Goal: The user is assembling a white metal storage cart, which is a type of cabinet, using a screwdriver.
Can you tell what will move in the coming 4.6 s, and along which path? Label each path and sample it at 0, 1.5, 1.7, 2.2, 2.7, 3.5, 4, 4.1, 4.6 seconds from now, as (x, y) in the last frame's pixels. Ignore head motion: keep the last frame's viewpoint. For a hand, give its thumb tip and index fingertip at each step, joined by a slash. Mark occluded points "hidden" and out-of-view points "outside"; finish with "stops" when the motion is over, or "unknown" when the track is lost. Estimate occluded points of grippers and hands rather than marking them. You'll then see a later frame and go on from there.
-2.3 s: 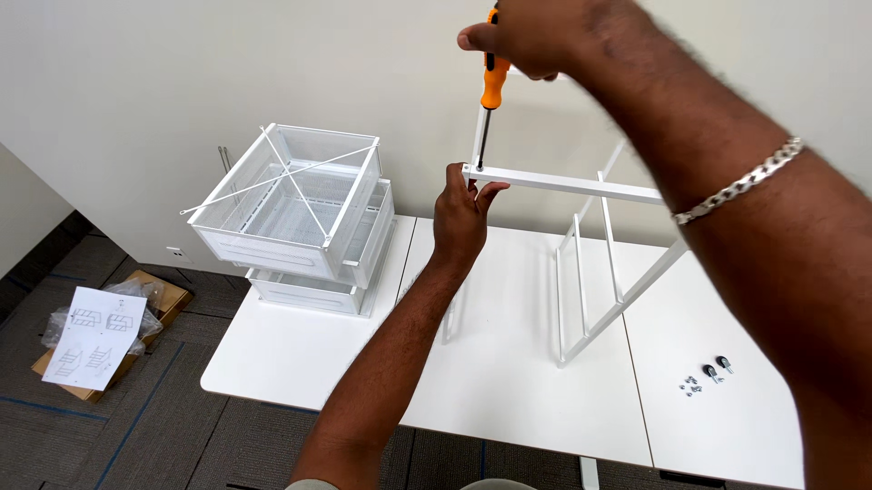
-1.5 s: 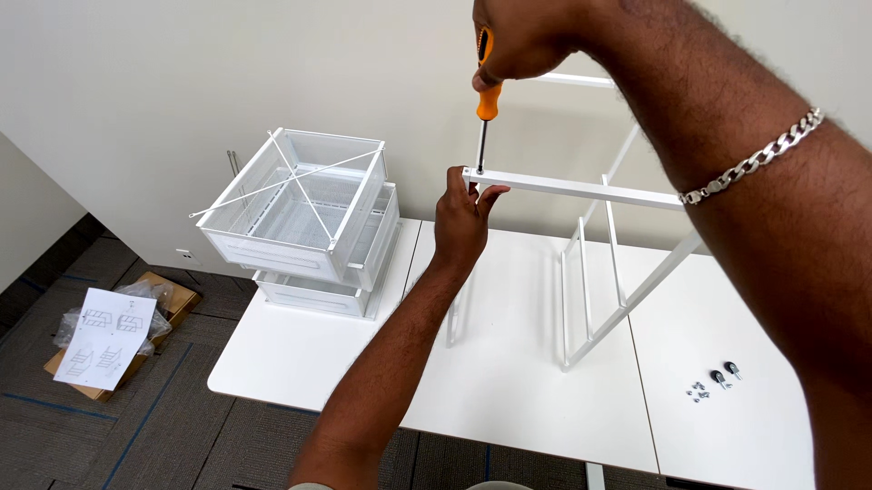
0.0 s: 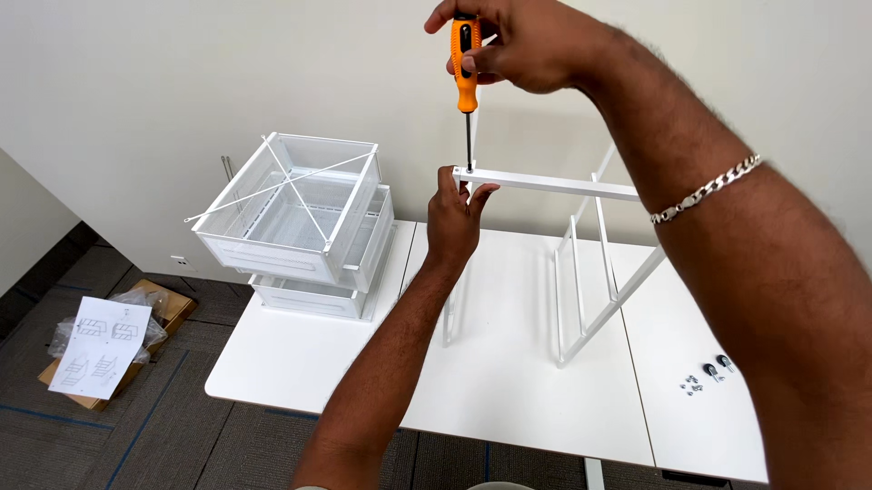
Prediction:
orange-handled screwdriver: (467, 93) hidden (761, 92) (661, 136) (662, 132) (735, 244) (731, 267) (730, 271) (758, 316)
white metal cart frame: (545, 225) (554, 224) (557, 219) (558, 221) (547, 224) (535, 232) (540, 237) (541, 238) (514, 250)
left hand: (494, 186)/(462, 182) (491, 187)/(462, 177) (492, 191)/(439, 159) (517, 203)/(486, 190) (510, 190)/(475, 176) (451, 110)/(457, 94) (465, 95)/(476, 83) (467, 91)/(475, 82) (561, 141)/(545, 122)

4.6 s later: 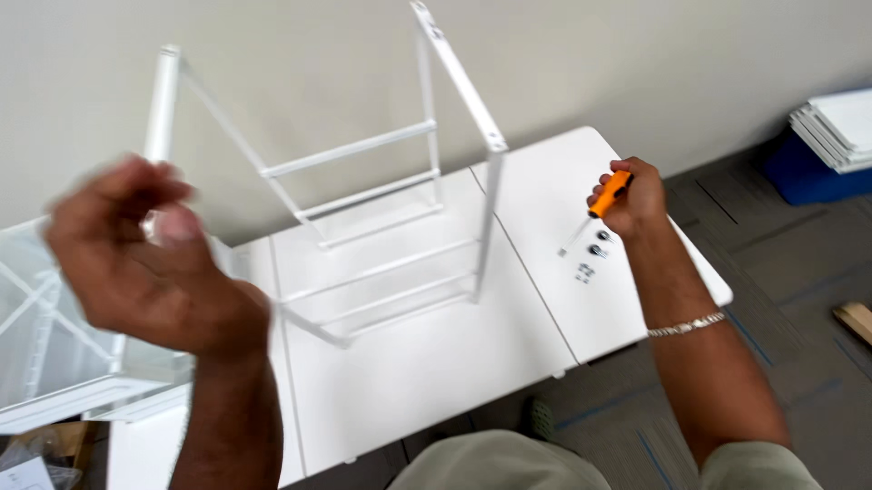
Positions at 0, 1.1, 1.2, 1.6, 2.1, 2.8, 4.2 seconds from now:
orange-handled screwdriver: (598, 208) (655, 309) (657, 309) (675, 292) (651, 257) (631, 264) (601, 85)
small metal screw: hidden hidden hidden (620, 252) (603, 241) (580, 248) (512, 126)
left hand: (186, 202)/(163, 173) (594, 262)/(591, 259) (595, 262)/(592, 260) (617, 251)/(616, 252) (599, 240)/(599, 241) (574, 244)/(574, 245) (492, 172)/(446, 145)
right hand: (614, 171)/(618, 174) (678, 308)/(672, 313) (679, 307)/(675, 312) (698, 293)/(696, 297) (684, 254)/(682, 254) (653, 268)/(646, 262) (658, 37)/(641, 56)

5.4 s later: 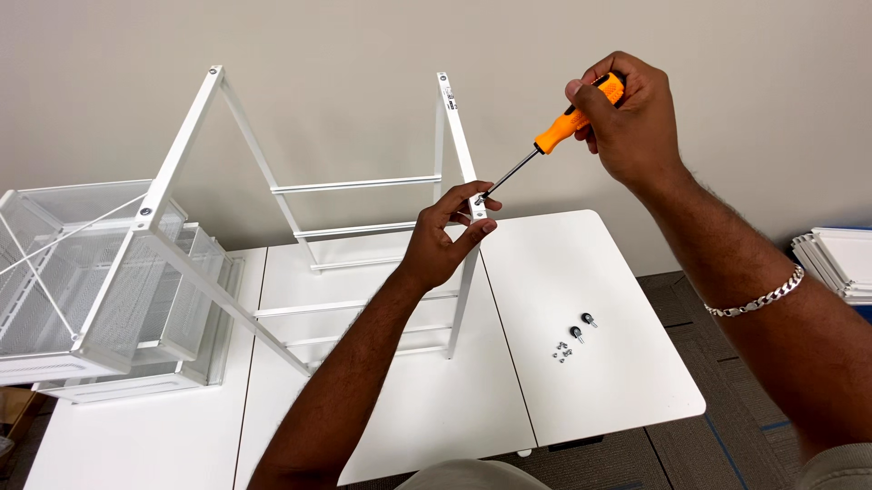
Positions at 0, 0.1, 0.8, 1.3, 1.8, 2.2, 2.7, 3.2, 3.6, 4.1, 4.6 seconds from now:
orange-handled screwdriver: (550, 139) (548, 137) (487, 132) (486, 128) (482, 122) stops
left hand: (492, 222)/(491, 188) (492, 222)/(491, 189) (489, 222)/(489, 190) (488, 221)/(488, 188) (479, 215)/(472, 169) (494, 127)/(477, 106) (480, 116)/(494, 96) (487, 118)/(500, 110) (498, 125)/(492, 115) (494, 124)/(482, 117) (496, 125)/(479, 114)
right hand: (572, 84)/(586, 98) (567, 80)/(582, 93) (478, 64)/(513, 90) (451, 81)/(531, 82) (433, 63)/(548, 85) (435, 48)/(553, 85) (445, 62)/(528, 71) (477, 84)/(507, 76) (452, 71)/(522, 74) (445, 70)/(524, 69) (435, 71)/(535, 77)

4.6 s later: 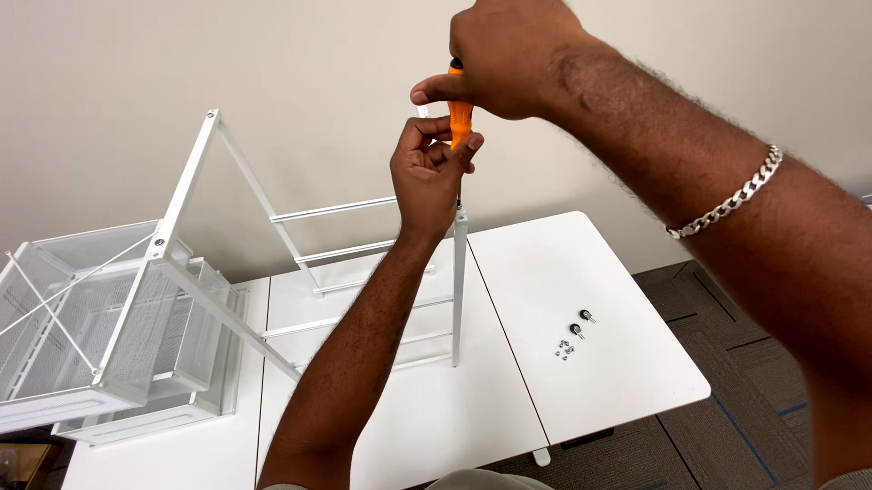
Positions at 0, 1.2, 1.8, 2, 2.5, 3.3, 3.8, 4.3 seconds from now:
orange-handled screwdriver: (461, 129) (465, 133) (446, 127) (457, 130) (465, 131) (454, 137) (475, 143) (463, 137)
left hand: (472, 137)/(456, 128) (451, 136)/(471, 138) (447, 138)/(472, 150) (455, 138)/(478, 158) (466, 142)/(467, 147) (440, 142)/(477, 154) (457, 184)/(452, 151) (469, 218)/(467, 187)
right hand: (413, 95)/(501, 91) (439, 108)/(502, 95) (451, 103)/(429, 79) (447, 96)/(453, 92) (428, 85)/(489, 87) (419, 82)/(470, 86) (478, 132)/(462, 113) (460, 58)/(420, 68)

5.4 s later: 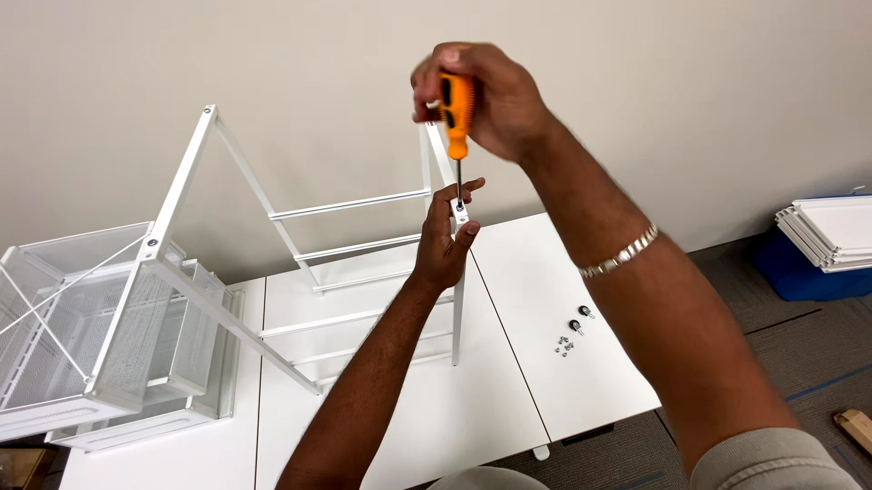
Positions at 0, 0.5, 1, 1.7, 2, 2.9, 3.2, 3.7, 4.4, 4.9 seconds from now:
orange-handled screwdriver: (458, 140) (445, 139) (467, 135) (477, 115) (463, 132) (460, 137) (457, 134) (455, 135) (460, 197) (456, 142)
right hand: (454, 52)/(430, 76) (416, 52)/(424, 81) (457, 48)/(418, 28) (473, 21)/(472, 75) (445, 43)/(406, 31) (440, 50)/(409, 37) (430, 31)/(451, 73) (447, 44)/(434, 48) (469, 22)/(475, 82) (438, 57)/(452, 87)

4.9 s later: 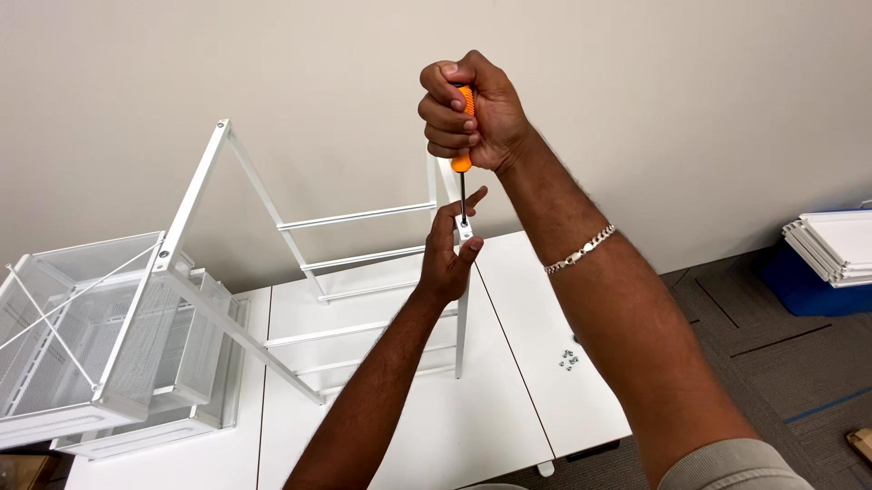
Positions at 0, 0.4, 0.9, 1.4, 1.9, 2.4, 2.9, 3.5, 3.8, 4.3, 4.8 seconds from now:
orange-handled screwdriver: (461, 158) (463, 207) (468, 156) (477, 147) (451, 164) (467, 90) (460, 156) (468, 155) (481, 98) (489, 97) (506, 144)
left hand: (476, 235)/(474, 218) (474, 234)/(472, 208) (476, 238)/(474, 218) (471, 236)/(471, 211) (474, 236)/(471, 217) (474, 233)/(469, 208) (478, 237)/(473, 216) (479, 236)/(474, 208) (476, 234)/(470, 208) (477, 235)/(464, 197) (437, 307)/(403, 273)
right hand: (443, 77)/(458, 105) (476, 76)/(466, 100) (455, 66)/(468, 100) (468, 69)/(469, 104) (416, 75)/(438, 110) (450, 57)/(466, 110) (443, 76)/(411, 67) (458, 64)/(467, 97) (477, 61)/(477, 107) (483, 56)/(482, 107) (520, 52)/(516, 82)

